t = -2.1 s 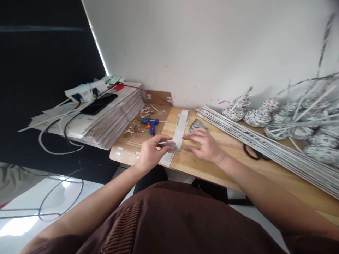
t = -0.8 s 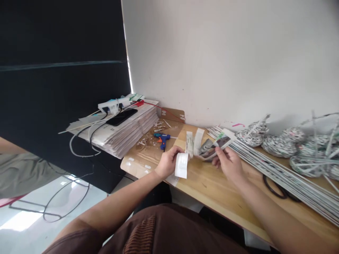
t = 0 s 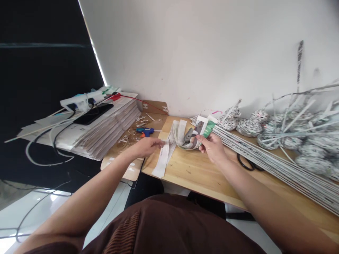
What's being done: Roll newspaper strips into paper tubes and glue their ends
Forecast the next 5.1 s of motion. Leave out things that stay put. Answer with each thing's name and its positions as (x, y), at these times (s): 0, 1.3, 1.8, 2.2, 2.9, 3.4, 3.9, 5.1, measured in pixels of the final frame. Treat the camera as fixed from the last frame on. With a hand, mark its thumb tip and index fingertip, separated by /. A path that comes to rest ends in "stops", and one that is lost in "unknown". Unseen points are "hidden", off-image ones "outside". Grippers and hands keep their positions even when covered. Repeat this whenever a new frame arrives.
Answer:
green patterned newspaper strip: (190, 143) (192, 145) (193, 144) (196, 145) (196, 145) (194, 147) (194, 149) (193, 150)
pale printed newspaper strip: (168, 145) (157, 133) (155, 139) (157, 139) (159, 141) (160, 143) (161, 142) (161, 147)
left hand: (160, 146)/(166, 145) (155, 134)/(154, 132) (148, 143)/(149, 141) (151, 144)/(153, 144) (154, 142)/(157, 138) (153, 148)/(155, 148) (163, 146)/(156, 146) (158, 154)/(153, 155)
right hand: (196, 135)/(198, 135) (198, 133)/(200, 139) (205, 131)/(208, 137) (203, 133)/(206, 138) (198, 136)/(200, 142) (196, 137)/(199, 143) stops

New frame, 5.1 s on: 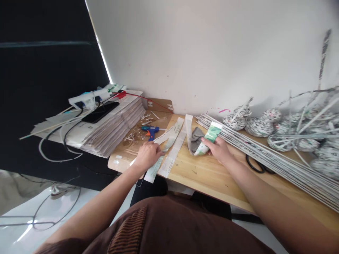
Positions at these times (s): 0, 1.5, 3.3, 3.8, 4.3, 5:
green patterned newspaper strip: (199, 150) (200, 149) (150, 157) (155, 157) (160, 180) (177, 160)
pale printed newspaper strip: (166, 146) (171, 136) (170, 126) stops
left hand: (163, 153)/(158, 153) (165, 136)/(167, 133) (83, 199)/(91, 194) unknown
right hand: (201, 138)/(204, 143) (201, 139)/(205, 146) (204, 111)/(209, 118) (199, 120)/(205, 126) (188, 137)/(192, 143) (194, 139)/(194, 134)

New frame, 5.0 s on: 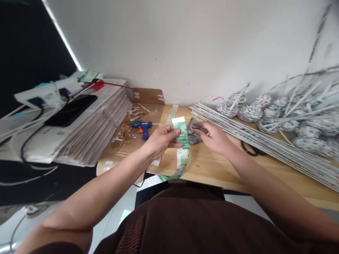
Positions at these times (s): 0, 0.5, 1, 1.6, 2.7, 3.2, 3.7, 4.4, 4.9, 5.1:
green patterned newspaper strip: (182, 158) (181, 153) (178, 153) (175, 153) (171, 153) stops
left hand: (185, 131)/(183, 132) (194, 121)/(192, 124) (193, 125)/(192, 129) (189, 120)/(190, 125) (188, 119)/(189, 124) (187, 118)/(187, 122) (187, 118)/(186, 123) stops
right hand: (195, 132)/(193, 127) (194, 131)/(194, 133) (193, 131)/(196, 128) (194, 139)/(192, 136) (189, 119)/(189, 127) (190, 115)/(186, 119) (192, 125)/(186, 126) (198, 128)/(198, 124) (198, 130)/(196, 128) (197, 129)/(195, 129)

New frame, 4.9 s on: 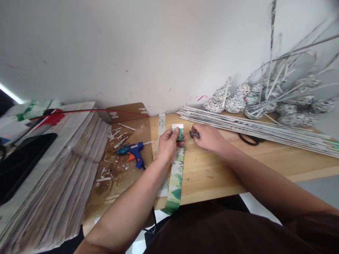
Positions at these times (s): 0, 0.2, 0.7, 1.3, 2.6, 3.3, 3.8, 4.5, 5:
gray cloth: (195, 134) (196, 136) (203, 145) stops
right hand: (195, 136)/(192, 134) (194, 136)/(192, 135) (181, 129)/(181, 135) (183, 131)/(184, 137) (183, 129)/(180, 132) (183, 131)/(180, 134) (182, 128)/(182, 130) stops

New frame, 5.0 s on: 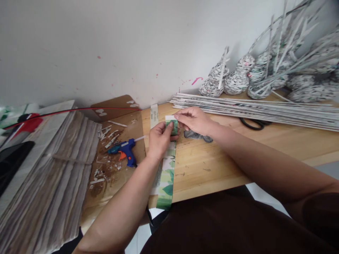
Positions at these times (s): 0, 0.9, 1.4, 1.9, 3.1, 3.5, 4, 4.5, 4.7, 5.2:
left hand: (176, 123)/(176, 126) (177, 124)/(175, 124) (178, 125)/(175, 127) (178, 125)/(175, 127) (179, 125)/(176, 127) (179, 126)/(177, 128) (180, 127)/(179, 127) (179, 125)/(177, 128) (179, 126)/(176, 128) (181, 128)/(179, 128)

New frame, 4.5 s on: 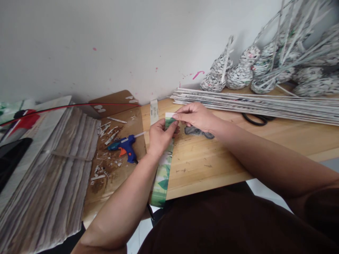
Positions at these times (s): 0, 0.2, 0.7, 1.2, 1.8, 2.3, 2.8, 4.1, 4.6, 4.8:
right hand: (171, 117)/(173, 119) (171, 116)/(173, 119) (172, 114)/(174, 117) (170, 113)/(176, 119) (172, 115)/(175, 120) (173, 116)/(176, 122) (174, 114)/(175, 117) (167, 115)/(180, 119) (167, 121)/(171, 121) (168, 117)/(174, 121)

